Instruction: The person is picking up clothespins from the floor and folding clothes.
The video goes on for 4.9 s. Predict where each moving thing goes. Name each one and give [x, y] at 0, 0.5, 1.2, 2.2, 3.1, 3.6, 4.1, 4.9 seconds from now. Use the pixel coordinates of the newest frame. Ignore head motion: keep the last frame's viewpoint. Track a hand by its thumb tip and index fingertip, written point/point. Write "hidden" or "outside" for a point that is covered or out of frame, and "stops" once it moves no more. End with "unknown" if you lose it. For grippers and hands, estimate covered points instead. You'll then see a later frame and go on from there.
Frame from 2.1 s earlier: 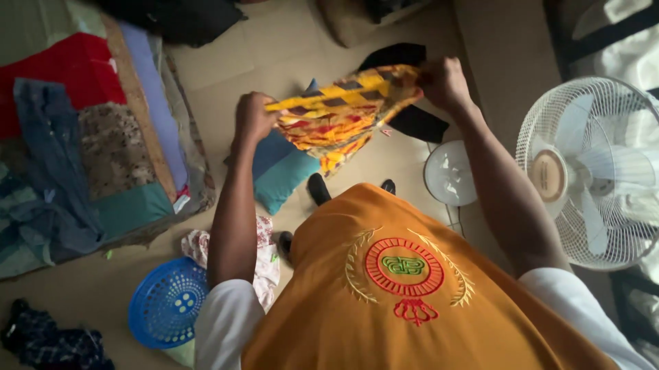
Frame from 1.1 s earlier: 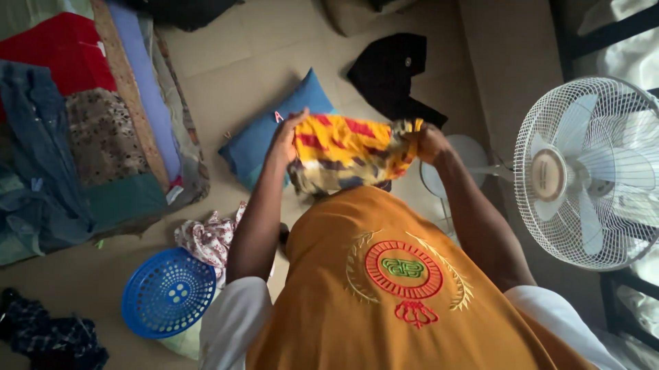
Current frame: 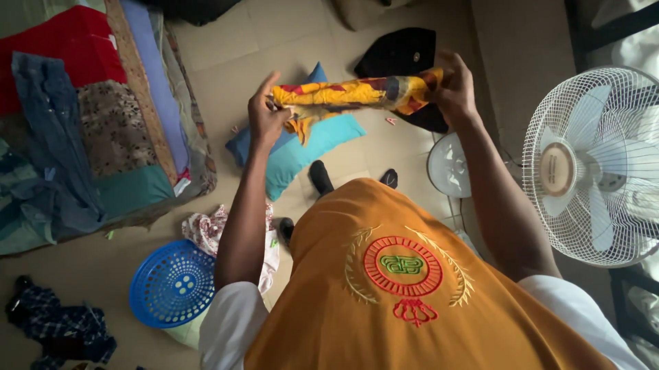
yellow and red patterned cloth: [355, 97] [345, 96] [341, 133] [333, 80] [343, 93] [369, 85] [374, 73] [390, 109]
left hand: [291, 110]/[278, 73] [273, 103]/[265, 97] [292, 132]/[293, 120] [237, 72]/[242, 61] [228, 79]/[245, 60] [290, 93]/[290, 73] [354, 75]/[362, 75] [357, 97]/[364, 93]
right hand: [422, 94]/[433, 55] [433, 63]/[430, 55] [381, 125]/[376, 107] [423, 37]/[425, 38] [437, 36]/[440, 31] [454, 37]/[452, 31] [359, 81]/[390, 26] [432, 71]/[441, 37]

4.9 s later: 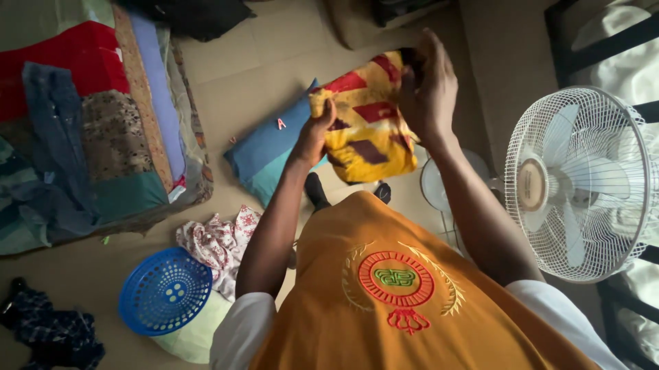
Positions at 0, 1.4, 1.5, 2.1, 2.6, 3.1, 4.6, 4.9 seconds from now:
yellow and red patterned cloth: [366, 118] [420, 175] [424, 192] [457, 310] outside outside outside [470, 366]
left hand: [336, 107]/[344, 103] [426, 137]/[441, 156] [438, 150]/[453, 172] [449, 297]/[452, 295] [497, 363]/[498, 359] outside outside [463, 358]/[465, 349]
right hand: [400, 81]/[407, 50] [449, 183]/[442, 174] [452, 206]/[440, 193] [487, 353]/[479, 327] outside outside outside outside

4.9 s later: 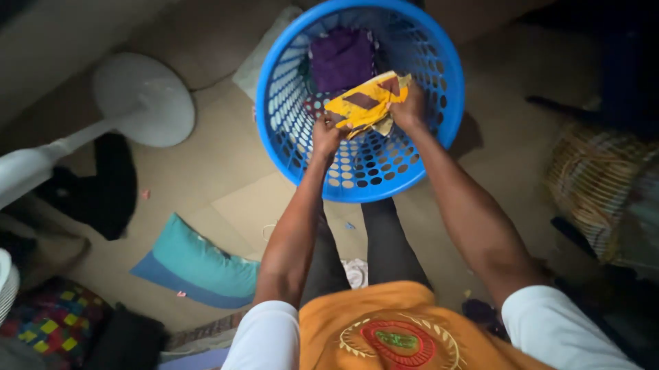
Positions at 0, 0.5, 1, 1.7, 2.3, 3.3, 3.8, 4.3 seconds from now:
yellow and red patterned cloth: [367, 103] [368, 102] [379, 90] [371, 98] stops
left hand: [352, 126]/[343, 114] [361, 122]/[344, 115] [367, 114]/[366, 104] [353, 131]/[352, 116] [328, 182]/[326, 171] outside outside outside
right hand: [388, 104]/[399, 81] [386, 102]/[393, 82] [378, 105]/[387, 86] [362, 116]/[368, 104] [346, 180]/[352, 172] outside outside outside

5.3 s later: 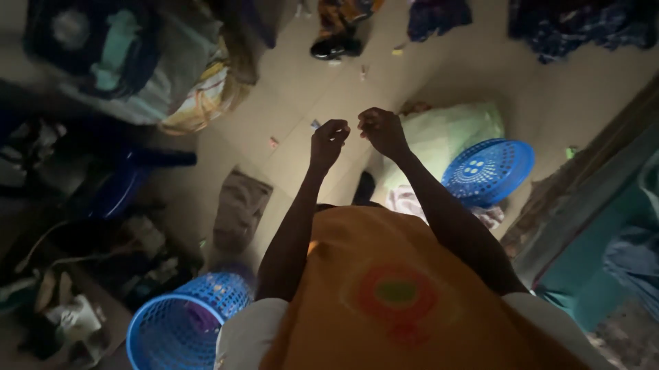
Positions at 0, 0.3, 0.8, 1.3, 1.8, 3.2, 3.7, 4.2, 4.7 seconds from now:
yellow clothespin: [397, 50] [397, 50] [397, 50] [397, 50] [397, 50] [397, 50] [397, 55] [405, 41] [426, 13]
left hand: [345, 127]/[345, 124] [371, 95]/[369, 90] outside outside outside [409, 52]/[404, 55] [412, 58]/[409, 62] [409, 51]/[407, 56] [421, 29]/[418, 29]
right hand: [363, 125]/[360, 120] [384, 98]/[383, 90] [388, 5]/outside outside outside [409, 50]/[405, 49] [401, 58]/[395, 52] [407, 47]/[402, 43] [433, 15]/[422, 16]

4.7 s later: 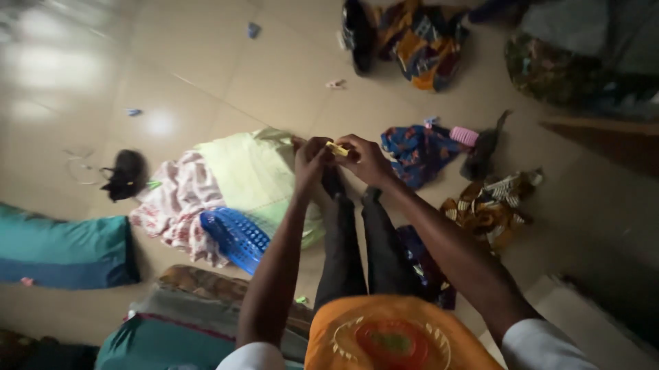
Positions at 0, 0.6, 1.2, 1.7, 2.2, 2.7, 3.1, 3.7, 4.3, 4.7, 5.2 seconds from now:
yellow clothespin: [338, 149] [310, 145] outside outside outside outside outside outside hidden hidden hidden
left hand: [328, 146]/[331, 142] [290, 156]/[294, 143] outside outside outside outside outside outside outside outside outside
right hand: [337, 158]/[337, 144] [310, 167]/[311, 144] [320, 9]/outside outside outside outside outside outside outside outside outside

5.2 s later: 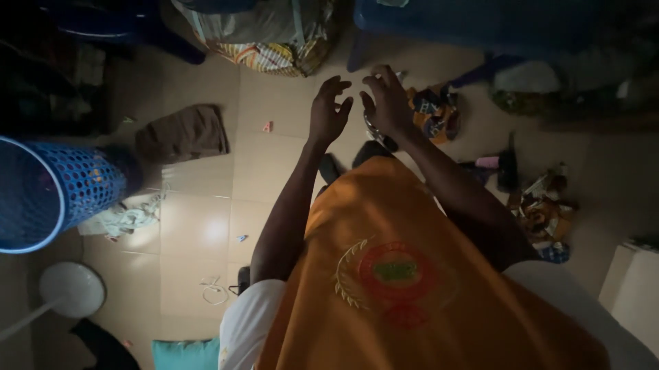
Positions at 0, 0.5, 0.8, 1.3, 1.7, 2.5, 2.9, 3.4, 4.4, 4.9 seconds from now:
orange and navy patterned cloth: [432, 112] [432, 112] [432, 112] [432, 112] [432, 112] [425, 121] [433, 116] [468, 116] [489, 176] [460, 213]
left hand: [352, 98]/[350, 81] [395, 121]/[393, 105] [442, 156]/[439, 142] [473, 164]/[472, 150] [465, 159]/[465, 147] [435, 149]/[433, 140] [436, 149]/[434, 141] [470, 142]/[468, 124] [469, 186]/[460, 165] [477, 266]/[439, 251]
right hand: [363, 92]/[365, 81] [416, 120]/[420, 108] [465, 151]/[465, 137] [505, 160]/[510, 152] [470, 153]/[472, 148] [432, 134]/[442, 119] [442, 135]/[445, 133] [471, 145]/[476, 144] [539, 172]/[531, 158] [501, 188]/[500, 176]

